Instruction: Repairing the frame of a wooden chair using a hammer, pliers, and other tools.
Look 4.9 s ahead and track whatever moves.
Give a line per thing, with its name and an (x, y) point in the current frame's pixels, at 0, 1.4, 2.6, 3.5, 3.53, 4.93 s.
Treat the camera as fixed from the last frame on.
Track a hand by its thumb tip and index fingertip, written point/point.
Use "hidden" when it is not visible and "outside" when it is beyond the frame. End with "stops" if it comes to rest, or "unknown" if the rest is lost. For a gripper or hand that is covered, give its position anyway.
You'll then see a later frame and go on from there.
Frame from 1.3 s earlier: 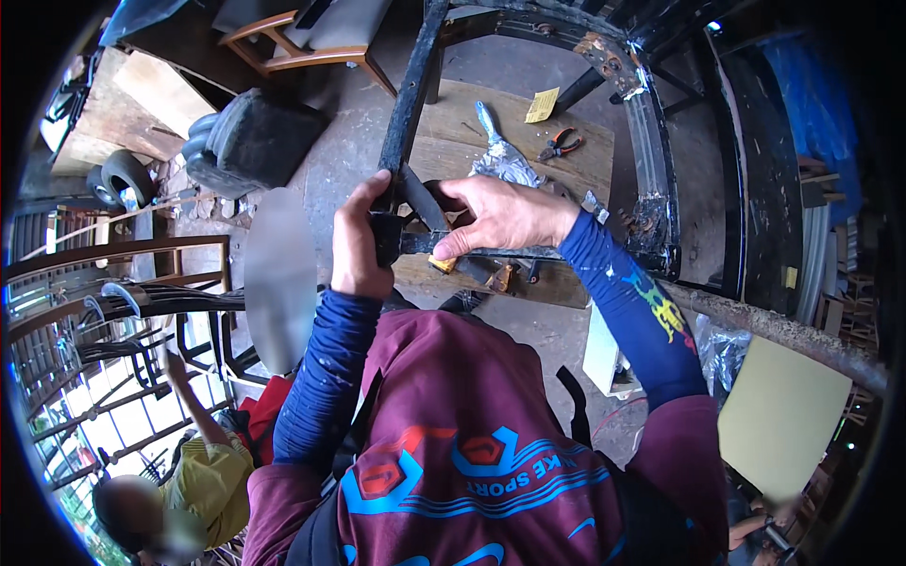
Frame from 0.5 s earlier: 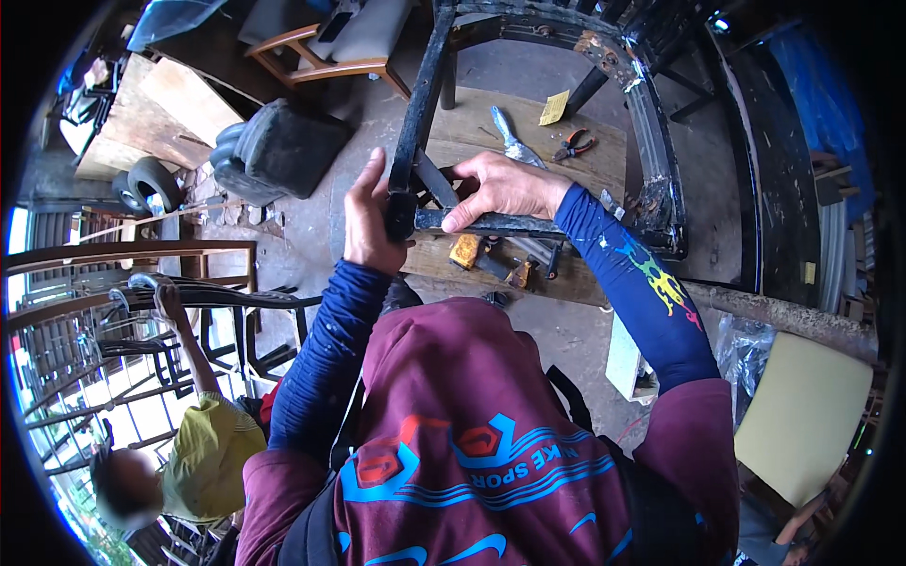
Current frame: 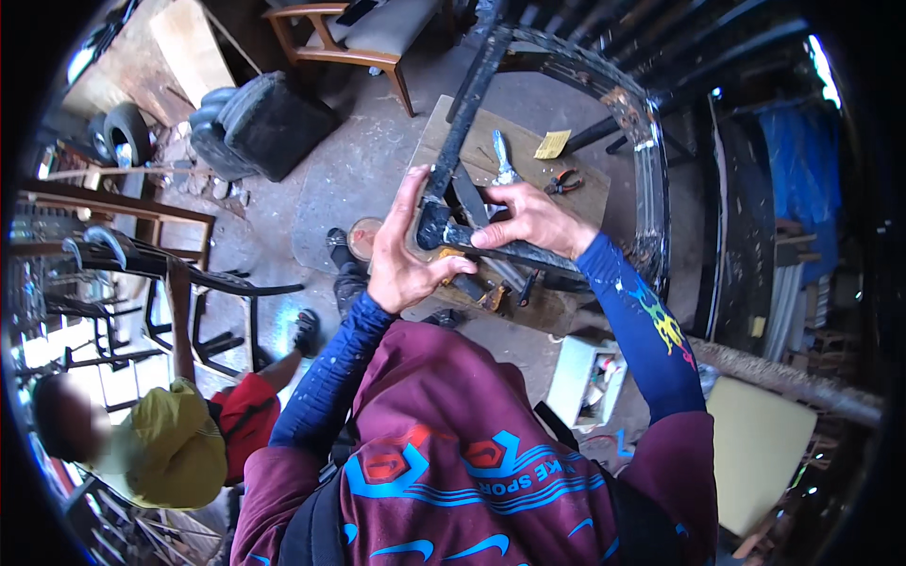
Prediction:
black wooden chair frame: (545, 149) (547, 145) (549, 146) (566, 172) (565, 171) (544, 167)
orange-handled claw hammer: (532, 277) (532, 277) (532, 277) (532, 277) (532, 277) (482, 87)
left hand: (474, 269)/(420, 172) (460, 236)/(433, 174) (451, 244)/(428, 176) (452, 197)/(417, 167) (451, 197)/(416, 167) (476, 199)/(371, 173)
right hand: (477, 240)/(467, 211) (495, 261)/(490, 188) (490, 256)/(489, 197) (489, 292)/(493, 277) (485, 299)/(487, 288) (481, 94)/(427, 89)

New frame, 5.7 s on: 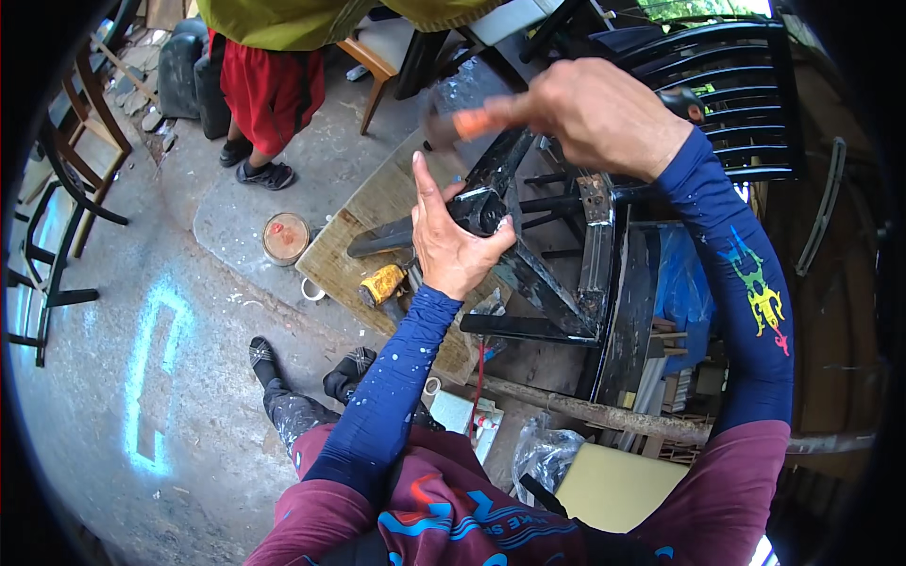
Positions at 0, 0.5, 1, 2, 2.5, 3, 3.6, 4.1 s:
black wooden chair frame: (552, 205) (571, 205) (558, 210) (560, 205) (566, 207) (563, 207) (565, 197) (557, 215)
orange-handled claw hammer: (524, 113) (609, 153) (598, 257) (632, 263) (572, 223) (612, 249) (600, 262) (498, 352)
left hand: (504, 225)/(413, 156) (503, 223)/(445, 155) (476, 198)/(454, 167) (492, 234)/(465, 177) (492, 233)/(468, 178) (489, 235)/(467, 179) (492, 236)/(464, 172) (477, 219)/(444, 175)
right hand: (546, 111)/(500, 101) (610, 186)/(613, 151) (597, 262)/(598, 255) (620, 270)/(627, 262) (570, 248)/(565, 204) (590, 271)/(603, 239) (588, 292)/(599, 261) (453, 372)/(454, 367)

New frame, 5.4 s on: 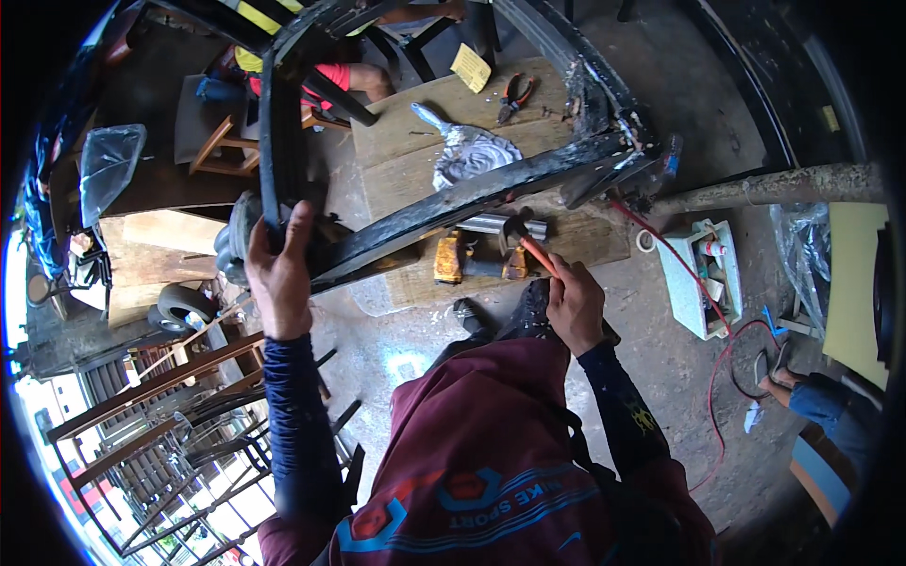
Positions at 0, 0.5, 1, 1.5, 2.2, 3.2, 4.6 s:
orange-handled claw hammer: (542, 258) (618, 211) (427, 169) (397, 153) (380, 130) stops
metal hex key: hidden hidden hidden hidden hidden (380, 194) (345, 195)
left hand: (301, 205)/(294, 206) (294, 215)/(287, 229) (297, 228)/(290, 241) (296, 233)/(285, 237) (299, 223)/(291, 234) (304, 221)/(291, 238) (301, 218)/(289, 228)
right hand: (558, 279)/(555, 255) (579, 291)/(568, 266) (411, 229)/(411, 218) (392, 204)/(391, 194) (486, 192)/(486, 184) (396, 179)/(389, 192) (368, 183)/(329, 164)

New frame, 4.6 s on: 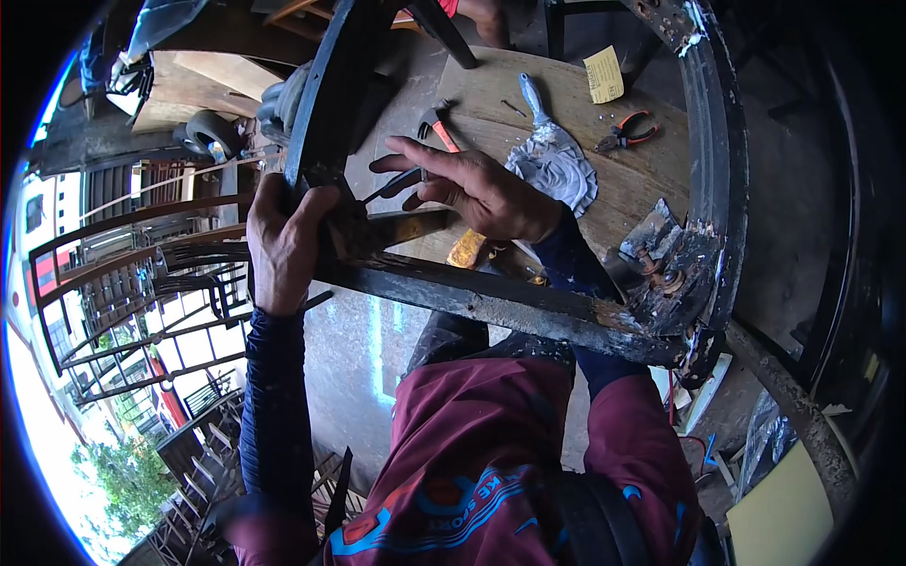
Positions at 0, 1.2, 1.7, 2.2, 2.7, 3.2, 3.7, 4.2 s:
black wooden chair frame: (517, 156) (528, 141) (522, 156) (516, 155) (519, 165) stops
metal hex key: (385, 190) (440, 185) (528, 197) (385, 183) (377, 186) (367, 186) (370, 183) (376, 181)
right hand: (418, 185)/(383, 144) (447, 166)/(437, 169) (540, 180)/(534, 173) (402, 170)/(399, 168) (393, 170)/(387, 159) (393, 157)/(385, 149) (405, 186)/(377, 143) (401, 199)/(378, 159)

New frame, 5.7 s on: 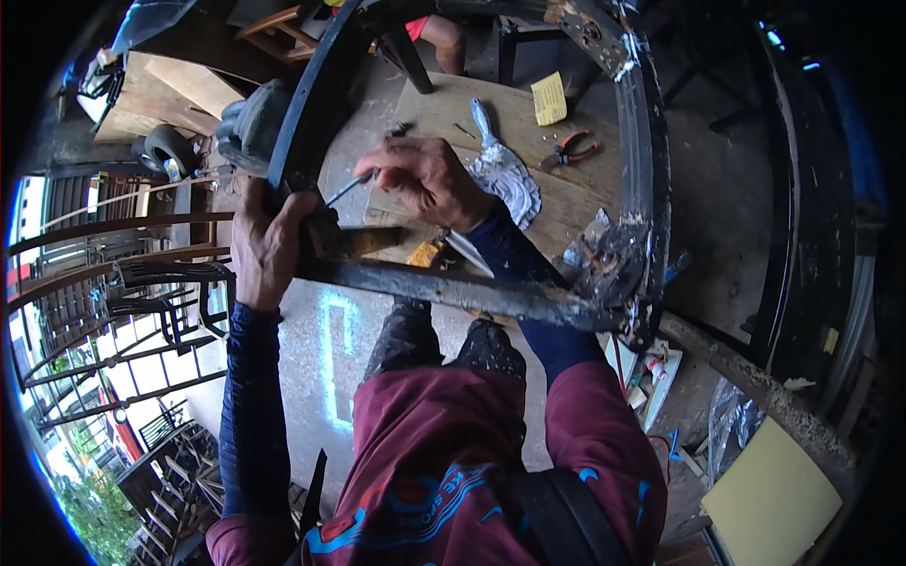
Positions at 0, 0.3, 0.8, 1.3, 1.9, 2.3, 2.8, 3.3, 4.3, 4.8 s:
black wooden chair frame: (474, 156) (473, 166) (473, 167) (466, 136) (479, 147) (475, 165) (477, 154) (474, 149) (474, 156) (470, 157)
orange and black pliers: (568, 151) (568, 151) (568, 151) (568, 151) (568, 151) (568, 151) (568, 151) (567, 161) (414, 156) (380, 159)
metal hex key: (348, 188) (362, 174) (357, 175) (350, 184) stops
crumpled white rag: (507, 184) (507, 184) (507, 184) (507, 184) (507, 184) (515, 175) (525, 178) (503, 191) stops
right hand: (373, 182)/(358, 168) (357, 194)/(365, 179) (349, 189)/(362, 182) (406, 170)/(398, 150) (422, 180)/(425, 165) (524, 187)/(531, 169) (562, 171)/(569, 168) (557, 178)/(576, 172) (397, 166)/(394, 125) (366, 163)/(361, 130)

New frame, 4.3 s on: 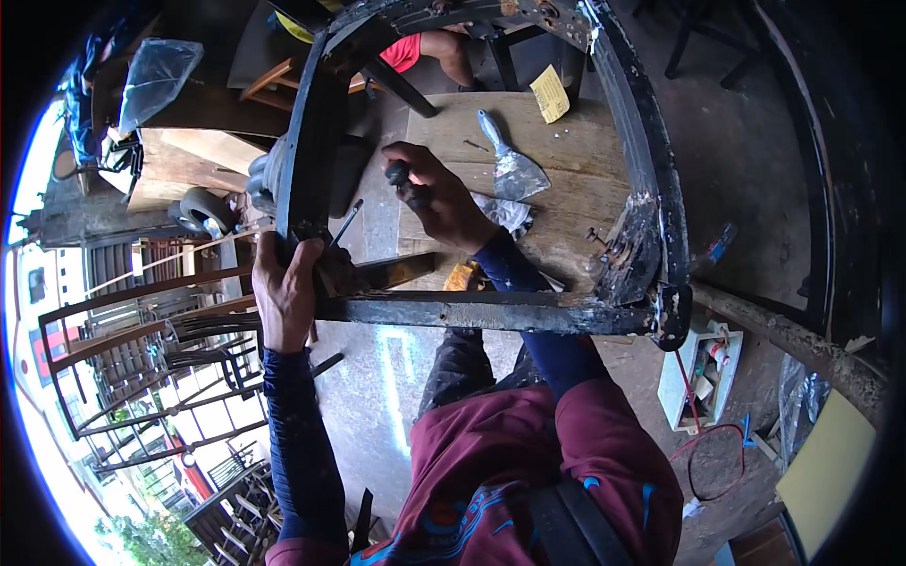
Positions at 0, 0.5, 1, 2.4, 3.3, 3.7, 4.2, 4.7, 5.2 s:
black wooden chair frame: (474, 170) (470, 172) (469, 172) (471, 162) (449, 174) (446, 171) (448, 181) (435, 187) (433, 179)
orange and black pliers: (406, 184) (372, 194) (368, 201) (391, 155) (390, 138) (372, 159) (368, 163) (371, 161) (330, 177)
metal hex key: (345, 224) (349, 228) (347, 231) (353, 221) (346, 223) (339, 221) (342, 228) (348, 240) (357, 240)
right hand: (405, 195)/(391, 157) (373, 199)/(358, 169) (366, 215)/(354, 186) (384, 144)/(384, 112) (363, 79)/(370, 102) (330, 92)/(336, 114) (325, 134)/(352, 115) (363, 153)/(367, 121) (418, 157)/(410, 142)

